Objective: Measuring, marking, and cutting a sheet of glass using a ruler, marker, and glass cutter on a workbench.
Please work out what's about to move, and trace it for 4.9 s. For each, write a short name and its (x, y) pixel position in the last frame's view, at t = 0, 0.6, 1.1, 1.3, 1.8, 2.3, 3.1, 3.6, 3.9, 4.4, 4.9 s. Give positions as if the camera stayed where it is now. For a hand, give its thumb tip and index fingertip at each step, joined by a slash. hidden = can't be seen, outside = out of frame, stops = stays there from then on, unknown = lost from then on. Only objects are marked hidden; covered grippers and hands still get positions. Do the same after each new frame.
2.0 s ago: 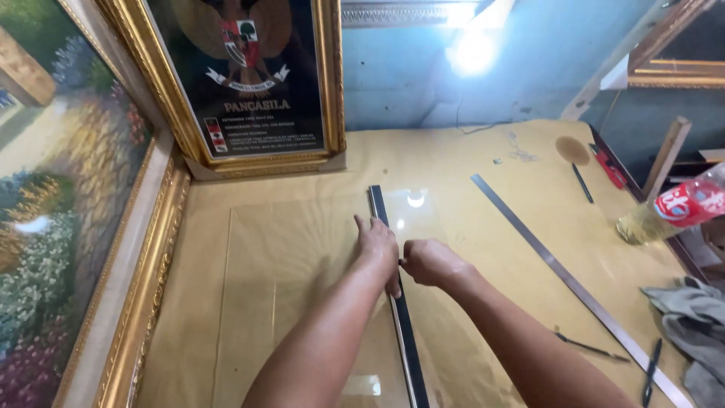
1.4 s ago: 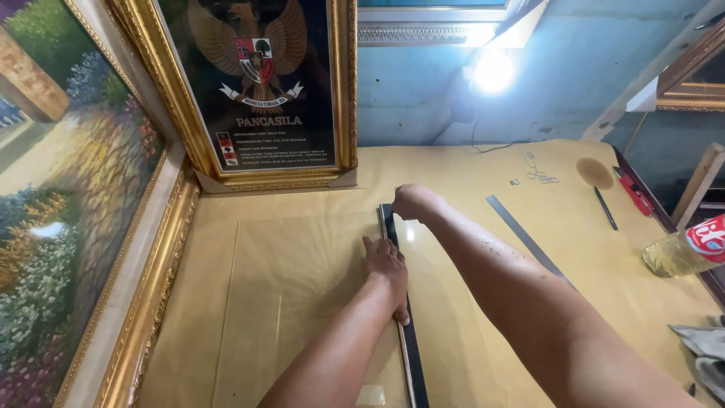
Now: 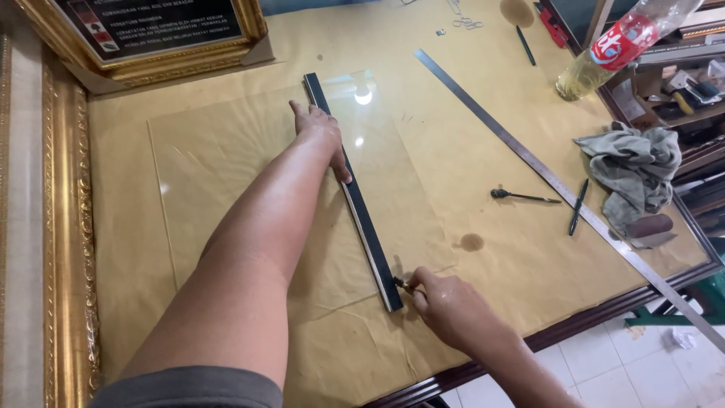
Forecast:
black straightedge: (350, 187) (351, 188) (349, 187) (349, 188) (350, 191) (337, 167) (335, 162) (337, 164) (341, 171) (347, 190) (344, 194)
glass cutter: (408, 286) (380, 229) (378, 229) (378, 229) (370, 211) (330, 104) (318, 77) (317, 77) (324, 93) (356, 189) (394, 304)
right hand: (413, 289)/(413, 293) (388, 237)/(388, 237) (390, 232)/(388, 236) (392, 231)/(387, 237) (381, 212)/(372, 212) (361, 116)/(354, 111) (337, 84)/(336, 83) (335, 81)/(331, 80) (343, 100)/(336, 99) (357, 190)/(359, 188) (398, 302)/(397, 303)

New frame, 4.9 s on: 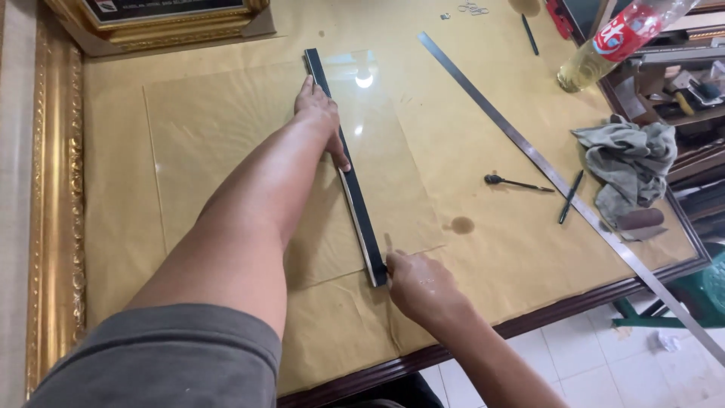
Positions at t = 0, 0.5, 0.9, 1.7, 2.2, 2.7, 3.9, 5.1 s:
large clear glass sheet: (285, 168) (285, 168) (285, 168) (301, 174) (299, 171) (294, 172) (276, 201) (451, 54)
narrow clear glass strip: hidden hidden hidden hidden hidden hidden (417, 153) (516, 115)
black straightedge: (344, 164) (350, 161) (364, 151) (471, 135) stops
glass cutter: (387, 270) (397, 204) (432, 193) (509, 196) stops
left hand: (353, 167)/(334, 100) (358, 164)/(335, 126) (397, 272)/(380, 246) (196, 279)/(166, 291) (142, 283)/(162, 289) (255, 271)/(256, 247) (309, 281)/(327, 318) unknown
right hand: (392, 271)/(391, 274) (380, 248)/(406, 226) (425, 232)/(435, 223) (435, 227)/(446, 202) (447, 216)/(439, 204) (439, 214)/(425, 202) (457, 213)/(440, 199) (593, 190)/(548, 179)

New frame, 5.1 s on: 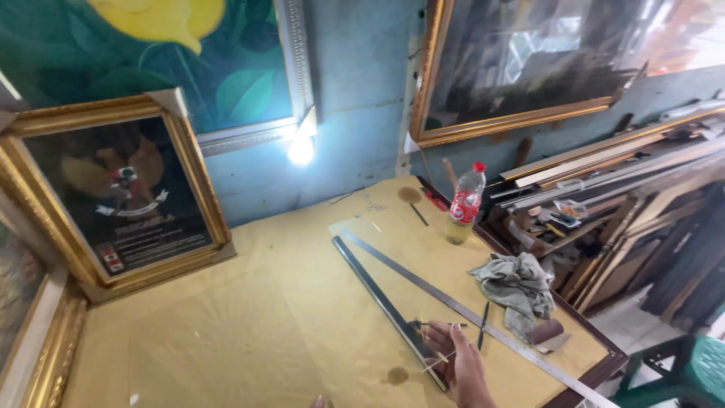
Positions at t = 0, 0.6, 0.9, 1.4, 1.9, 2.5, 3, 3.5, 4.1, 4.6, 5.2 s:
narrow clear glass strip: (391, 286) (534, 193) (554, 189) (537, 216) (460, 239) (441, 252) (457, 243) (452, 246) (435, 237) stops
plastic bottle with red label: (466, 206) (466, 206) (466, 206) (453, 207) (392, 211) (394, 213) (406, 220) (393, 219) (397, 222) (395, 225) (404, 216)
black pen: (419, 214) (419, 214) (419, 214) (419, 214) (419, 214) (419, 214) (419, 214) (419, 214) (420, 218) (411, 221) (418, 234)
right hand: (457, 326)/(431, 324) (602, 246)/(574, 237) (614, 230)/(592, 229) (597, 260)/(576, 255) (491, 257)/(473, 257) (471, 267)/(459, 266) (485, 258)/(478, 259) (457, 269)/(455, 269) (436, 229)/(435, 230) (422, 223)/(423, 233) (428, 238)/(433, 237)

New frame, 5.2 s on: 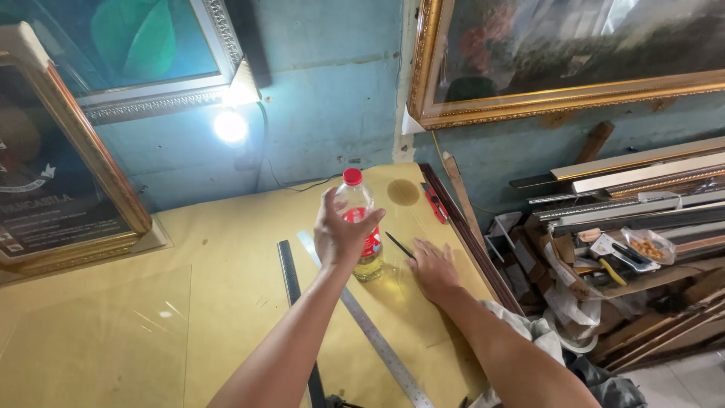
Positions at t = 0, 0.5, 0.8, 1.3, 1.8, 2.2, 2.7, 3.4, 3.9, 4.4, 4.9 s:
large clear glass sheet: (96, 346) (96, 346) (96, 346) (96, 346) outside outside (60, 405) (77, 393) stops
long steel ruler: (383, 347) (383, 347) (383, 347) (383, 347) (383, 347) (383, 347) (383, 347) outside outside outside outside
plastic bottle with red label: (361, 230) (374, 228) stops
black pen: (401, 246) (431, 240) (413, 307) (138, 403) outside outside outside outside outside (450, 403) outside
left hand: (384, 213)/(339, 190) (400, 222)/(348, 192) (355, 264)/(320, 236) outside outside outside outside/(13, 393) outside/(109, 400) outside outside outside
right hand: (406, 258)/(417, 256) (437, 256)/(422, 261) (411, 318)/(410, 310) (167, 400)/(163, 398) outside/(93, 402) outside outside/(126, 401) (364, 406)/(371, 402) outside/(419, 403) (454, 397)/(463, 380) outside

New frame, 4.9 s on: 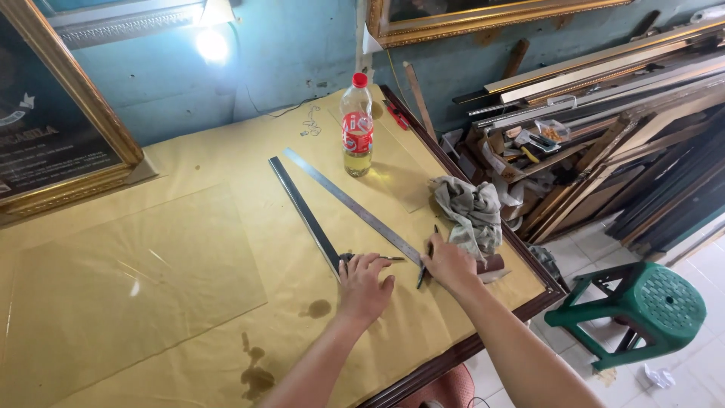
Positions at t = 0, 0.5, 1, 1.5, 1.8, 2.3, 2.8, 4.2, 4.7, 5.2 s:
long steel ruler: (413, 256) (418, 261) (416, 252) (370, 228) (297, 250) (257, 290) (228, 298) (238, 288) stops
black pen: (435, 236) (424, 223) (400, 232) (339, 217) (274, 250) (225, 296) (215, 298) (237, 274) stops
left hand: (391, 278)/(388, 266) (353, 281)/(352, 269) (328, 277)/(327, 265) (219, 262)/(208, 252) (81, 385)/(66, 384) outside (21, 397)/outside (38, 383)/outside stops
right hand: (423, 255)/(429, 252) (400, 223)/(419, 222) (392, 234)/(391, 231) (315, 220)/(339, 213) (255, 259)/(274, 246) (211, 308)/(228, 294) (209, 295)/(207, 292) (215, 284)/(218, 290) stops

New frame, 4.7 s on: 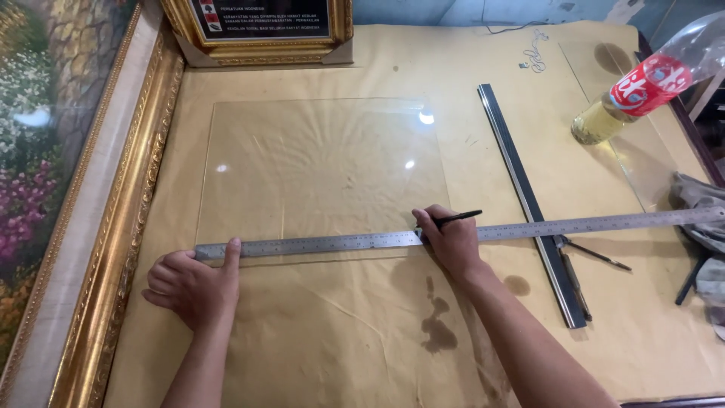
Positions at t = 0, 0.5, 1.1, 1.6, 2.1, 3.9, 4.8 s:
long steel ruler: (464, 235) (464, 235) (467, 234) (467, 236) (468, 235) (443, 232) (477, 231)
black pen: (453, 219) (452, 218) (447, 206) (447, 208) (446, 209) (654, 290) (654, 290)
black pen: (690, 282) (690, 282) (690, 282) (690, 282) (690, 282) (614, 215) (458, 203)
right hand: (417, 213)/(418, 225) (417, 214)/(419, 225) (420, 213)/(420, 217) (421, 214)/(425, 230) (421, 212)/(422, 225) (628, 228)/(642, 229) (441, 209)/(438, 214)

